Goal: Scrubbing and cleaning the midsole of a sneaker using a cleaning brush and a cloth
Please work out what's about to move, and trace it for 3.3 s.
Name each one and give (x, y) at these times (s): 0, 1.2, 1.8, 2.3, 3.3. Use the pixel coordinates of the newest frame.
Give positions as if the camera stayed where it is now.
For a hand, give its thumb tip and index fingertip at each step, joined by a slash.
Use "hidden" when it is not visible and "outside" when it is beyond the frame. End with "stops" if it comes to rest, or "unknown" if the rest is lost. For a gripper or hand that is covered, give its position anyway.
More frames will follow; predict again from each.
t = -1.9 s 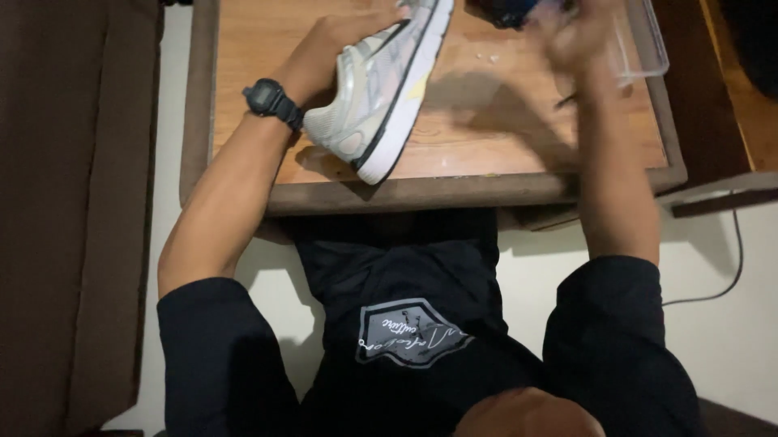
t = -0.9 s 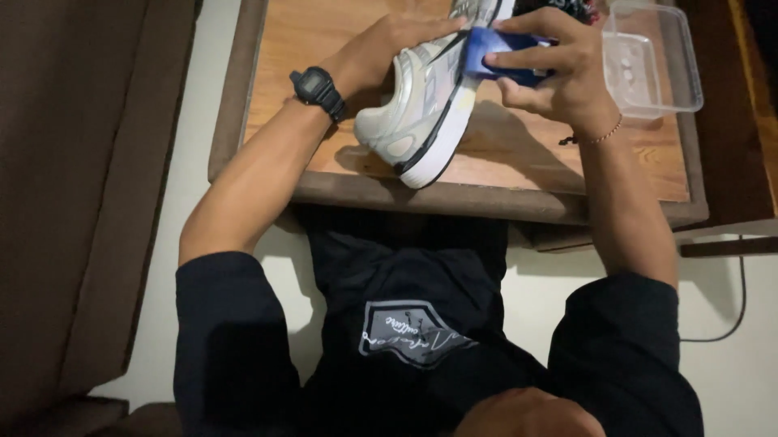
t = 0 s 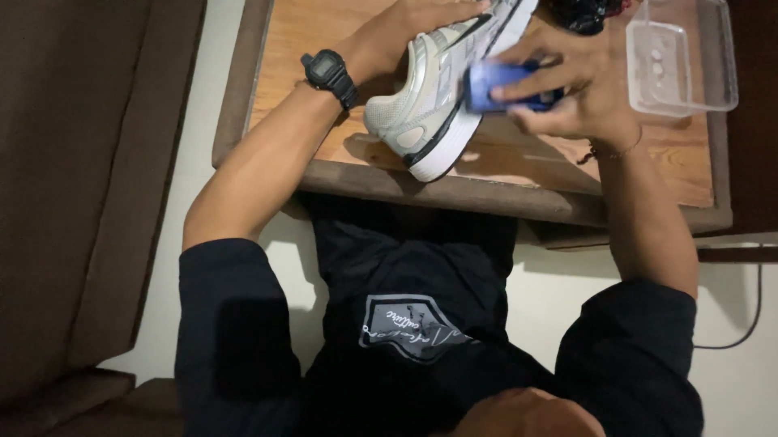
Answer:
blue cleaning brush: (511, 86) (520, 58) (539, 40) (531, 49) (542, 33)
left hand: (478, 10)/(465, 36) (460, 37)/(491, 9) (452, 44)/(488, 9) (443, 38)/(487, 11) (454, 31)/outside
right hand: (511, 103)/(505, 83) (510, 88)/(504, 68) (539, 68)/(522, 50) (527, 85)/(513, 55) (529, 58)/(531, 21)

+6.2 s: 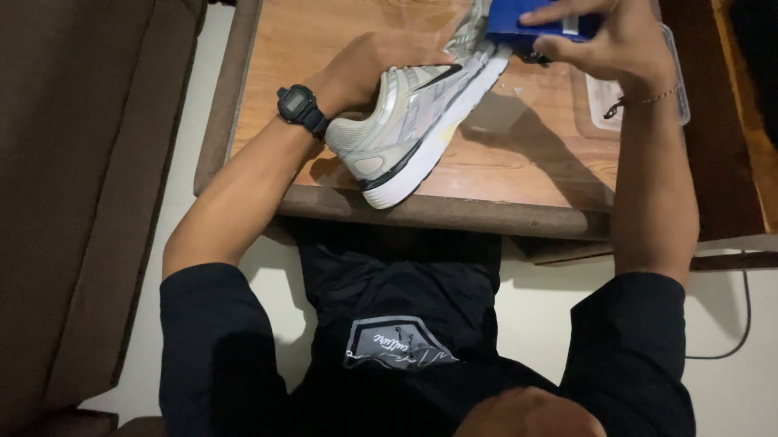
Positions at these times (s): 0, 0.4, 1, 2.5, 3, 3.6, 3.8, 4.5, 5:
grey and white sneaker: (419, 117) (420, 112) (418, 110) (418, 107) (417, 107) (415, 106) (417, 97) (425, 95) (424, 96)
blue cleaning brush: (537, 19) (534, 21) (516, 39) (520, 32) (513, 37) (520, 36) (472, 107) (438, 138) (428, 163)
left hand: (424, 70)/(450, 62) (422, 72)/(447, 59) (423, 75)/(443, 56) (425, 68)/(441, 50) stops
right hand: (537, 38)/(535, 10) (529, 69)/(516, 37) (516, 56)/(510, 33) (512, 72)/(505, 46) (509, 77)/(502, 48) (517, 70)/(505, 40) (483, 131)/(462, 110) (455, 162)/(432, 145) (449, 175)/(426, 161)

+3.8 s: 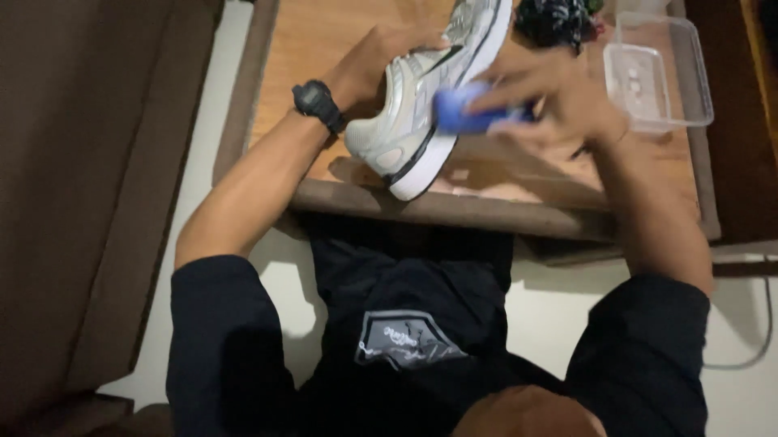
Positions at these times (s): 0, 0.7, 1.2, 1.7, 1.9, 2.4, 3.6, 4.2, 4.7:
blue cleaning brush: (483, 109) (454, 140) (445, 165) (462, 129) (481, 102) (482, 125) (466, 134) (482, 105) (468, 110)
left hand: (426, 74)/(447, 53) (435, 69)/(453, 56) (439, 62)/(452, 52) (434, 67)/(454, 47) (436, 61)/(454, 48) (441, 56)/(454, 58) (441, 54)/(441, 56) (442, 63)/(457, 63) (441, 44)/(428, 61)
right hand: (493, 133)/(473, 113) (465, 163)/(442, 147) (460, 176)/(436, 163) (468, 167)/(445, 145) (485, 140)/(463, 116) (488, 139)/(467, 128) (475, 152)/(454, 135) (487, 125)/(468, 106) (477, 140)/(454, 112)

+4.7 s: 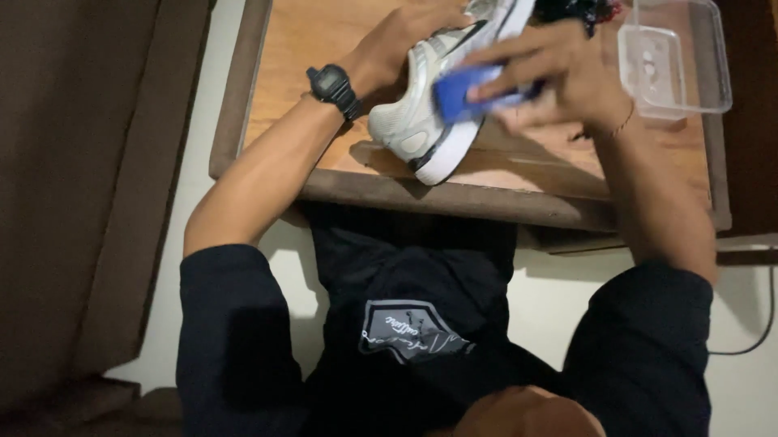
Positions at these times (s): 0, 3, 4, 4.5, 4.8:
blue cleaning brush: (485, 91) (573, 71) stops
dark patterned cloth: (574, 10) hidden (455, 104) (490, 60) (475, 132)
left hand: (462, 18)/(447, 37) (435, 38)/(473, 24) (451, 40)/(467, 24) (450, 45)/(472, 30) (446, 52)/(473, 26)

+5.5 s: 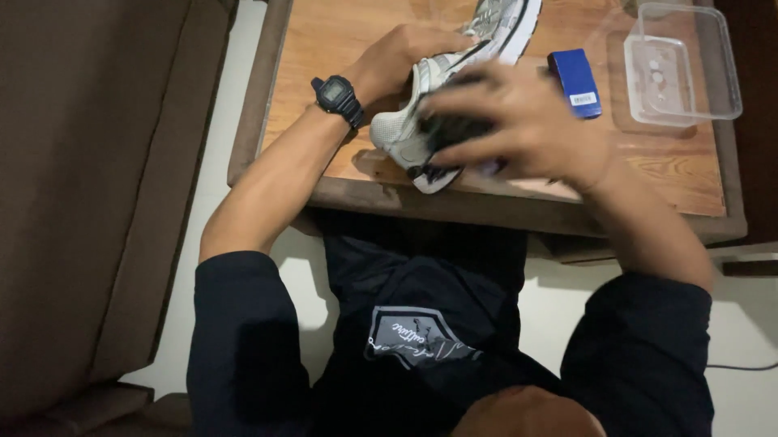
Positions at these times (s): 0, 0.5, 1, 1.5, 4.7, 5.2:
grey and white sneaker: (452, 90) (446, 95) (450, 96) (451, 99) (464, 105) (468, 104)
dark patterned cloth: (459, 124) (479, 104) (485, 101) (513, 95) hidden (579, 36)
left hand: (429, 65)/(475, 46) (454, 67)/(479, 48) (466, 73)/(487, 54) (452, 62)/(484, 50) (455, 56)/(486, 44) (445, 58)/(485, 45)
right hand: (463, 155)/(441, 150) (450, 136)/(451, 131) (469, 118)/(458, 131) (500, 119)/(493, 108) unknown

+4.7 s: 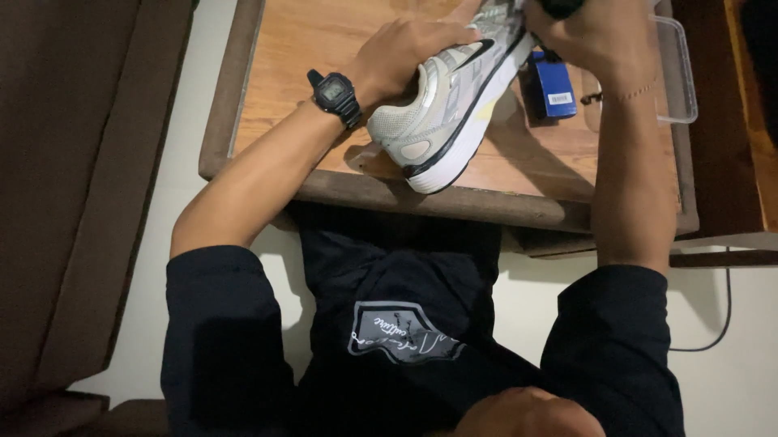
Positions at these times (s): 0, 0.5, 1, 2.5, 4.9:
grey and white sneaker: (452, 100) (456, 99) (455, 96) (458, 85) (414, 101)
dark patterned cloth: hidden (577, 37) (551, 8) (496, 112) hidden
left hand: (444, 49)/(477, 38) (433, 50)/(475, 39) (444, 47)/(474, 35) (436, 48)/(475, 35) (431, 37)/(449, 43)

